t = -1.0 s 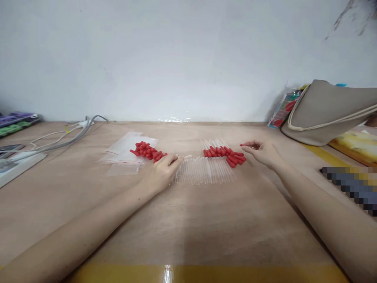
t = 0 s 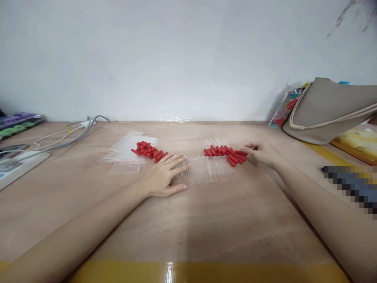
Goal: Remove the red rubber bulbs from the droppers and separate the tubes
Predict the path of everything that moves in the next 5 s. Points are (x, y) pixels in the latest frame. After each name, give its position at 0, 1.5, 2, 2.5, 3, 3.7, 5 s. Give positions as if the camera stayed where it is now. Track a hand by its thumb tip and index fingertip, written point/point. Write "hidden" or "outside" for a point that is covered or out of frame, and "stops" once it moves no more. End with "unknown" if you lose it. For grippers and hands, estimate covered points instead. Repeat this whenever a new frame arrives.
red rubber bulb: hidden (202, 173) (216, 162) (228, 152) (238, 143) (240, 153) (240, 153)
clear dropper tube: hidden (192, 173) (195, 182) (197, 183) (186, 156) hidden hidden
left hand: (186, 188)/(191, 165) (189, 175)/(192, 172) (192, 182)/(197, 179) (190, 184)/(194, 183) (176, 165)/(184, 156) (188, 177)/(191, 167) (189, 185)/(195, 166)
right hand: (239, 148)/(241, 151) (206, 177)/(203, 171) (201, 184)/(197, 181) (210, 186)/(202, 183) (238, 145)/(235, 141) (238, 155)/(240, 155) unknown

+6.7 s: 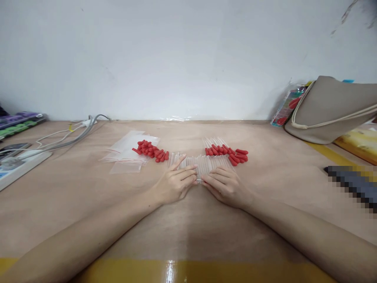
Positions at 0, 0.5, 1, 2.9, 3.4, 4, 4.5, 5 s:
red rubber bulb: (210, 176) (218, 172) (227, 169) (241, 151) stops
clear dropper tube: (199, 181) (200, 182) (187, 166) hidden hidden hidden hidden hidden
red rubber bulb: hidden hidden hidden (231, 149) (229, 143) (225, 134) hidden hidden
clear dropper tube: hidden hidden hidden (225, 141) (222, 135) (218, 126) (198, 177) (198, 179)
left hand: (195, 181)/(199, 180) (193, 183)/(197, 183) (182, 171)/(186, 170) (193, 183)/(197, 163) (193, 183)/(196, 160) (183, 163)/(185, 147) (198, 180)/(199, 178) (195, 179)/(195, 179)
right hand: (207, 183)/(203, 180) (211, 186)/(205, 182) (225, 172)/(219, 168) (227, 146)/(232, 148) unknown

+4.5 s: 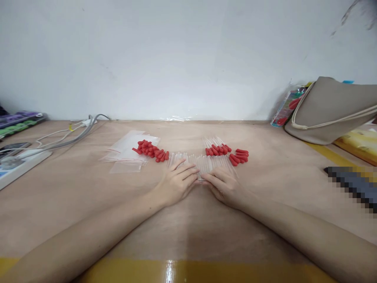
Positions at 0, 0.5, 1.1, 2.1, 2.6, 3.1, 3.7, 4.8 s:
red rubber bulb: hidden hidden (247, 145) (242, 151) stops
clear dropper tube: (199, 177) (198, 180) (188, 157) hidden hidden hidden hidden hidden
red rubber bulb: hidden hidden hidden (228, 148) (228, 148) (230, 145) (214, 175) hidden
clear dropper tube: hidden hidden hidden (222, 141) (222, 141) (224, 137) (204, 174) (202, 182)
left hand: (198, 180)/(199, 178) (195, 179)/(195, 179) (181, 161)/(185, 158) (200, 186)/(198, 169) (195, 183)/(201, 169) (194, 181)/(199, 168) (198, 178)/(205, 166) (198, 184)/(199, 182)
right hand: (207, 183)/(203, 179) (210, 181)/(204, 178) (238, 146)/(242, 142) (244, 144)/(245, 146) (225, 145)/(231, 146) (225, 141)/(228, 141) (214, 177)/(212, 174) (217, 188)/(207, 184)

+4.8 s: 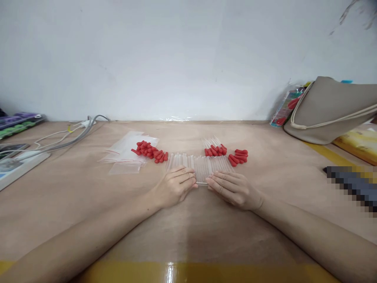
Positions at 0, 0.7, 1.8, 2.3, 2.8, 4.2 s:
red rubber bulb: hidden (248, 141) (241, 152) hidden hidden hidden
clear dropper tube: (201, 183) (187, 155) hidden hidden hidden hidden
clear dropper tube: hidden hidden (218, 140) (218, 140) (219, 141) (198, 180)
left hand: (197, 185)/(198, 183) (180, 162)/(188, 157) (192, 174)/(194, 166) (192, 175)/(194, 168) (192, 175)/(194, 169) (194, 178)/(196, 180)
right hand: (216, 188)/(206, 185) (250, 145)/(248, 138) (242, 146)/(241, 147) (223, 145)/(228, 147) (224, 146)/(226, 144) (206, 183)/(201, 178)

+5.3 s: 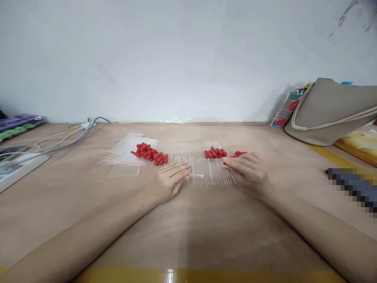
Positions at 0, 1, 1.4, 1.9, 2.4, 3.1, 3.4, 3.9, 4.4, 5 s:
red rubber bulb: (226, 164) (241, 152) hidden hidden hidden hidden hidden hidden hidden hidden
red rubber bulb: hidden (224, 152) (224, 152) (224, 151) (213, 161) (221, 158) (225, 156) (231, 153) (245, 135) (240, 151)
clear dropper tube: hidden (218, 144) (218, 144) (217, 144) (204, 159) (203, 178) (202, 179) (198, 169) (202, 162) hidden
left hand: (186, 177)/(191, 173) (201, 182)/(205, 178) (203, 189)/(207, 176) (202, 186)/(204, 173) (197, 176)/(204, 161) (194, 179)/(201, 177) (194, 180)/(201, 178) (185, 172)/(192, 168) (193, 172)/(205, 169) (211, 188)/(211, 172)
right hand: (228, 166)/(223, 162) (237, 148)/(241, 150) (227, 146)/(229, 147) (222, 149)/(224, 150) (213, 162)/(212, 162) (209, 182)/(203, 177) (213, 183)/(205, 179) (233, 159)/(227, 153) (243, 137)/(245, 138) (237, 148)/(239, 150)

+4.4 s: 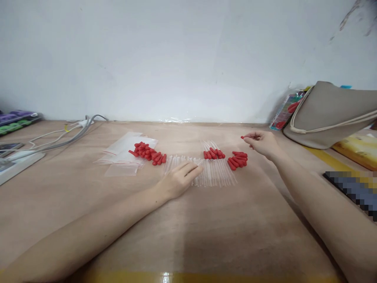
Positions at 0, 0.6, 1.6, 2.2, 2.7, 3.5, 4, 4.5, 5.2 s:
red rubber bulb: (244, 137) (240, 152) hidden hidden hidden hidden hidden hidden hidden
red rubber bulb: (222, 154) (222, 154) (223, 151) (218, 146) (210, 180) (225, 163) (233, 153) (238, 153) (238, 152)
clear dropper tube: (216, 145) (216, 145) (216, 145) (205, 140) (200, 179) (200, 185) (194, 168) (201, 162) hidden
left hand: (192, 173)/(204, 170) (210, 190)/(210, 173) (197, 196)/(207, 174) (194, 170)/(197, 154) (189, 180)/(197, 177) (196, 188)/(198, 186) (186, 174)/(193, 166) (195, 168)/(201, 169) (193, 192)/(202, 169)
right hand: (243, 139)/(245, 140) (236, 150)/(239, 151) (219, 155)/(218, 152) (222, 150)/(216, 147) (209, 185)/(204, 175) (209, 190)/(201, 186) (234, 157)/(229, 153) (239, 155)/(240, 158) (234, 150)/(235, 153)

